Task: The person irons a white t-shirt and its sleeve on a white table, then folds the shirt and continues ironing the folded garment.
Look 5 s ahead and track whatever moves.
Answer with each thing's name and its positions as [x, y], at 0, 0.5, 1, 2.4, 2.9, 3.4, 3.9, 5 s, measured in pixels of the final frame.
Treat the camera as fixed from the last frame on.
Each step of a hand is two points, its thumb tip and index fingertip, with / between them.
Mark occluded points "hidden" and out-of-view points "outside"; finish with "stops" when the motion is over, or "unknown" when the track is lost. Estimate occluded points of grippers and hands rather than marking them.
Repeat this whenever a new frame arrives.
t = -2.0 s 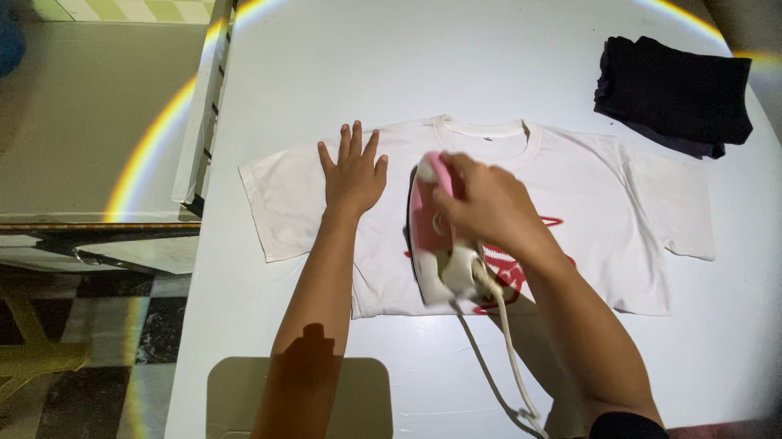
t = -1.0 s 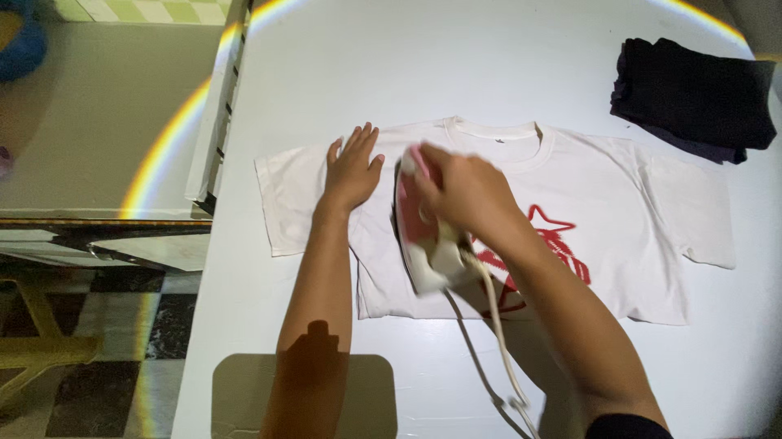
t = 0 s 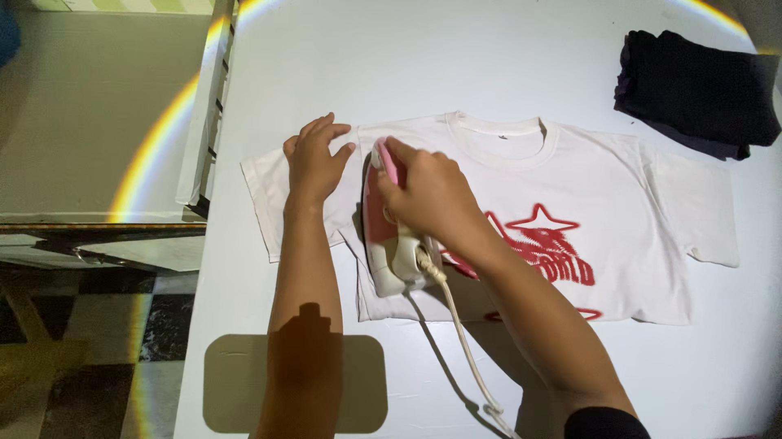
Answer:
pink and white iron: [395, 219] [388, 220] [402, 267] [677, 124] [678, 133] [553, 141] [396, 221] [378, 220]
white t-shirt with red print: [502, 222] [502, 222] [502, 222] [497, 229] [517, 229] [519, 237] stops
left hand: [353, 147]/[349, 132] [354, 146]/[349, 139] [348, 144]/[336, 132] [514, 264]/[510, 214] [544, 265]/[532, 221] [394, 183]/[383, 158] [316, 166]/[311, 148] [298, 171]/[295, 170]
right hand: [383, 178]/[384, 149] [371, 172]/[381, 166] [392, 233]/[393, 195] [755, 139]/[746, 137] [760, 150]/[739, 153] [603, 134]/[630, 65] [383, 177]/[383, 147] [361, 186]/[363, 152]

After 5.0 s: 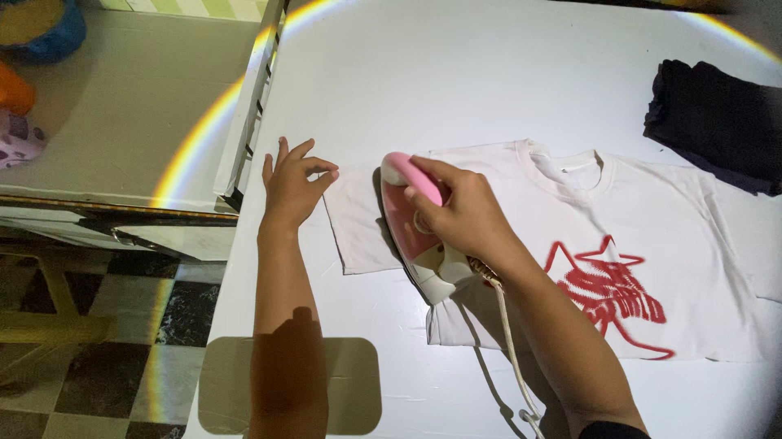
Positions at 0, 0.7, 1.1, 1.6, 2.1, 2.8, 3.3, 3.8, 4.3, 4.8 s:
pink and white iron: [424, 228] [399, 244] [387, 254] [390, 247] [396, 245] [396, 211] [387, 216] [397, 213] [465, 230] [463, 231]
left hand: [338, 174]/[335, 172] [332, 175]/[323, 175] [331, 174]/[318, 171] [330, 171]/[320, 174] [330, 179]/[321, 178] [327, 171]/[320, 172] [326, 177]/[321, 173] [321, 176]/[316, 169] [320, 170]/[331, 154] [390, 170]/[373, 143]
right hand: [410, 193]/[412, 160] [383, 225]/[365, 196] [375, 245]/[350, 215] [367, 230]/[351, 197] [385, 212]/[373, 179] [382, 177]/[360, 147] [374, 193]/[351, 167] [381, 188]/[356, 156] [460, 193]/[459, 161] [458, 187]/[457, 161]

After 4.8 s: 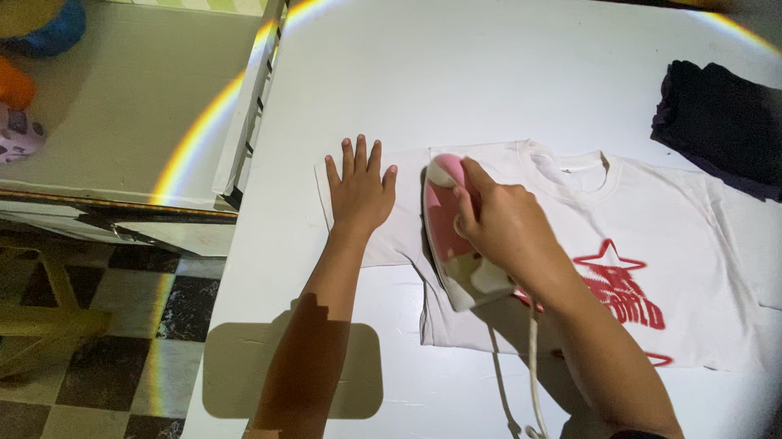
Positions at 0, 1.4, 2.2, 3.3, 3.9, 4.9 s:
pink and white iron: [464, 232] [489, 242] [488, 231] [496, 261] [499, 268] [491, 236]
left hand: [392, 169]/[375, 142] [429, 187]/[422, 160] [434, 189]/[416, 157] stops
right hand: [459, 188]/[459, 161] [481, 202]/[487, 183] [483, 193]/[486, 170] [486, 217]/[491, 193] [484, 228]/[494, 209] [487, 182]/[494, 171]

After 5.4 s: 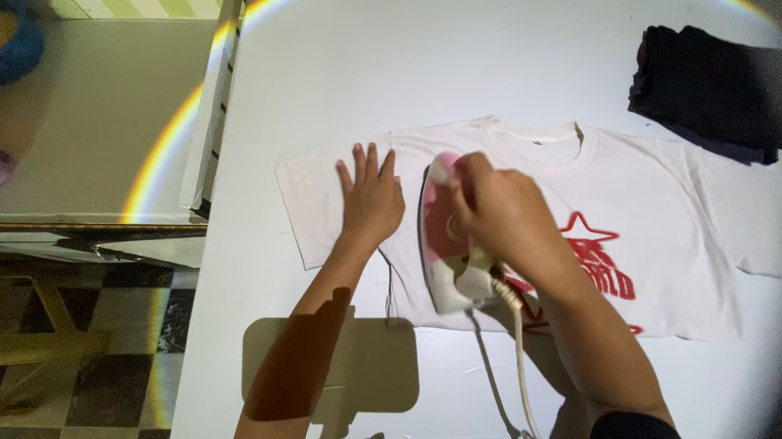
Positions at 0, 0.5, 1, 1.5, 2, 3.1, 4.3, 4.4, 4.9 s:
pink and white iron: [458, 233] [596, 147] [648, 156] [501, 247] [510, 261] [501, 239] [486, 265] [489, 279] [487, 280]
left hand: [398, 180]/[387, 151] [414, 181]/[400, 147] [405, 179]/[401, 151] [407, 179]/[402, 154] [411, 186]/[403, 154] [411, 183]/[402, 148] stops
right hand: [453, 187]/[463, 175] [622, 118]/[634, 84] [643, 118]/[650, 86] [478, 231]/[467, 211] [482, 259]/[474, 243] [478, 232]/[478, 209] [457, 268]/[467, 240] [459, 303]/[459, 270] [455, 309]/[451, 278]

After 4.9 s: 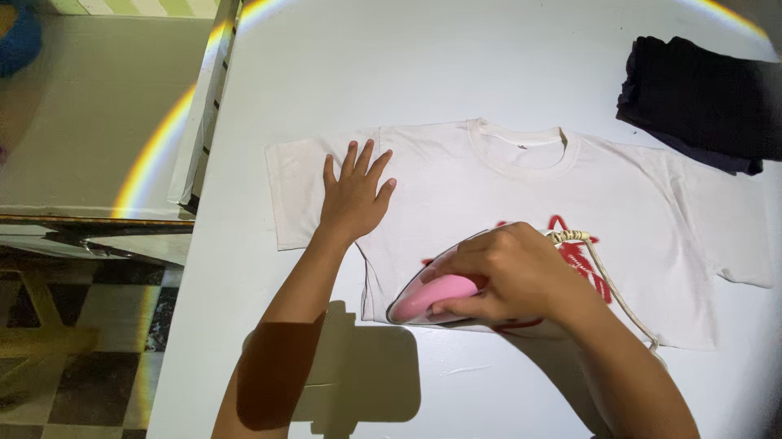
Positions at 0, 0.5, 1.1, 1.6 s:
pink and white iron: [464, 280] [479, 290] [473, 260] [470, 243]
left hand: [392, 182]/[388, 153] [392, 181]/[389, 152] [386, 174]/[383, 146] [380, 170]/[365, 144]
right hand: [432, 308]/[431, 278] [460, 320]/[441, 288] [445, 264]/[445, 240] [451, 233]/[456, 207]

